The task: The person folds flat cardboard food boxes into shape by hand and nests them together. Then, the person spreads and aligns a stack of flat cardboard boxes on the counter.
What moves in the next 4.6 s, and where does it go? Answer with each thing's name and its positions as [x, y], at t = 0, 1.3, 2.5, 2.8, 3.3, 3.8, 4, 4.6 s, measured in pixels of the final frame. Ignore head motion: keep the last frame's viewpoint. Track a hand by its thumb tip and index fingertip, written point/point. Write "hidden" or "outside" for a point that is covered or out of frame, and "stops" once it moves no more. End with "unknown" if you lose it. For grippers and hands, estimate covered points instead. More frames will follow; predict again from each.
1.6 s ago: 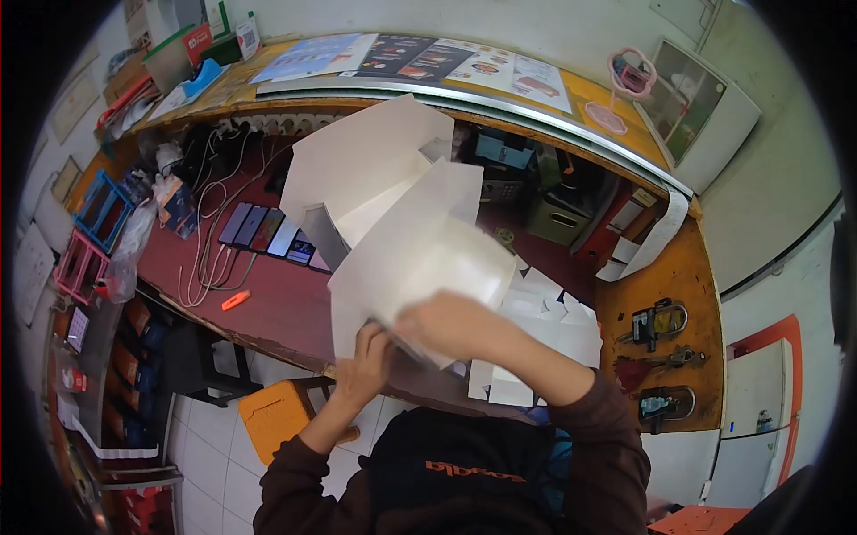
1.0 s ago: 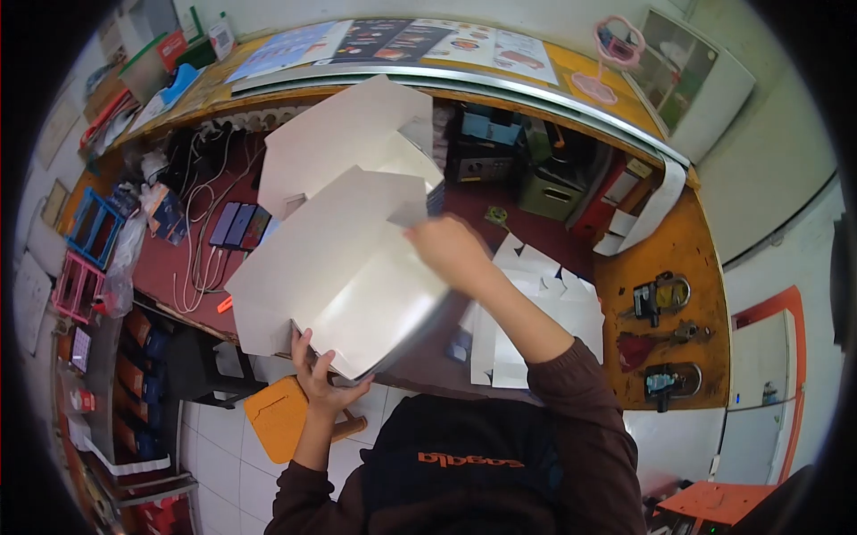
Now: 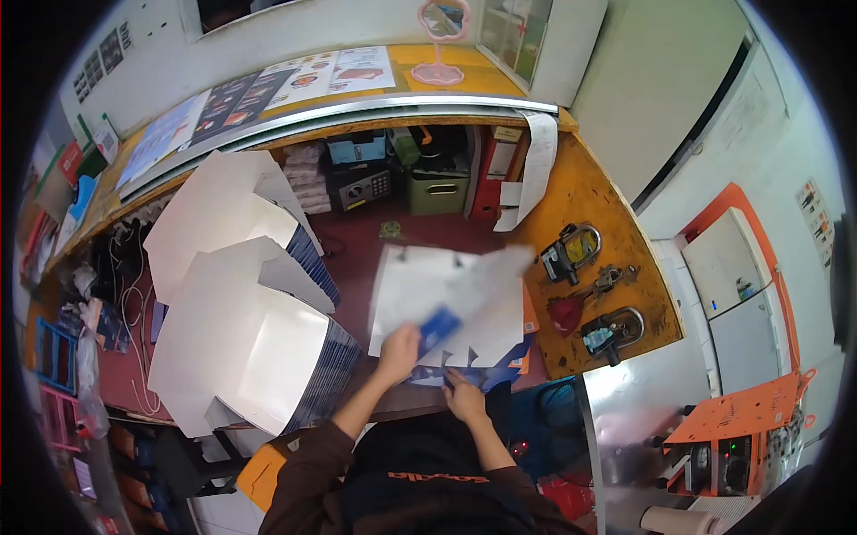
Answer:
blue and white cardboard food box: [453, 297] [442, 328] [495, 321] [475, 328] [432, 335] [439, 321] [433, 306] [465, 331]
left hand: [417, 333]/[420, 330] [375, 329]/[424, 302] [427, 358]/[421, 362] [378, 333]/[408, 323] [384, 363]/[425, 360] [424, 369]/[414, 339] [418, 366]/[416, 344] [408, 356]/[420, 360]
right hand: [445, 387]/[449, 376] [512, 378]/[534, 352] [447, 384]/[485, 355] [441, 393]/[448, 365] [516, 362]/[506, 348] [505, 358]/[503, 341] [518, 352]/[517, 344] [475, 358]/[497, 331]

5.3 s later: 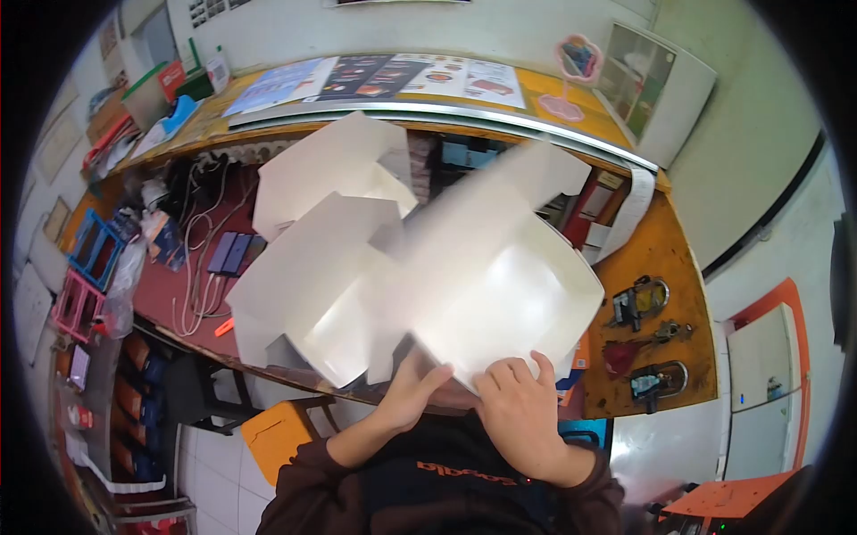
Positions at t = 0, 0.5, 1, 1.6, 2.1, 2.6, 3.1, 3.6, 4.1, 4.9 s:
blue and white cardboard food box: [489, 281] [321, 280] [332, 281] [338, 284] [362, 288] stops
blue and white cardboard food box: [515, 324] [515, 324] [515, 324] [515, 324] [515, 324] [511, 321] [529, 286] [538, 313] [553, 310] [538, 377]
left hand: [448, 371]/[440, 339] [318, 394]/[318, 391] [323, 396]/[322, 394] [325, 371]/[305, 355] [399, 399]/[377, 400] [491, 359]/[492, 354] [514, 320]/[516, 304] [557, 365]/[561, 342] [524, 332]/[528, 310] [494, 324]/[507, 318]
right hand: [479, 396]/[482, 377] [319, 397]/[322, 390] [318, 378]/[319, 373] [349, 288]/[367, 284] [422, 253]/[431, 253] [511, 370]/[498, 373] [551, 375]/[544, 368] [598, 387]/[603, 381] [588, 400]/[619, 385] [629, 403]/[617, 377]

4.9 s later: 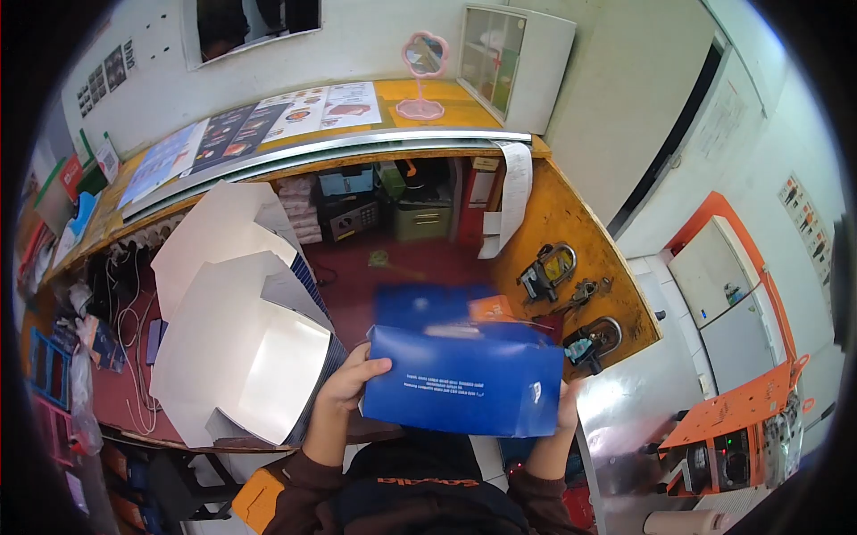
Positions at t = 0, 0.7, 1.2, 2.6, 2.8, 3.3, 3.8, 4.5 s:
blue and white cardboard food box: [462, 379] [451, 344] [443, 325] [206, 372] [235, 349] [246, 351] [261, 349] [259, 347]
left hand: [380, 350]/[400, 337] [432, 377]/[426, 348] [446, 375]/[449, 366] [272, 452]/[260, 444] [262, 456]/[259, 451] [264, 460]/[261, 461] [266, 441]/[250, 425] [320, 433]/[271, 429]
right hand: [553, 381]/[533, 359] [491, 371]/[496, 353] [470, 369]/[482, 364] [279, 488]/[278, 480] [262, 449]/[268, 444] [280, 456]/[284, 452] [266, 446]/[264, 440] [282, 308]/[307, 297]

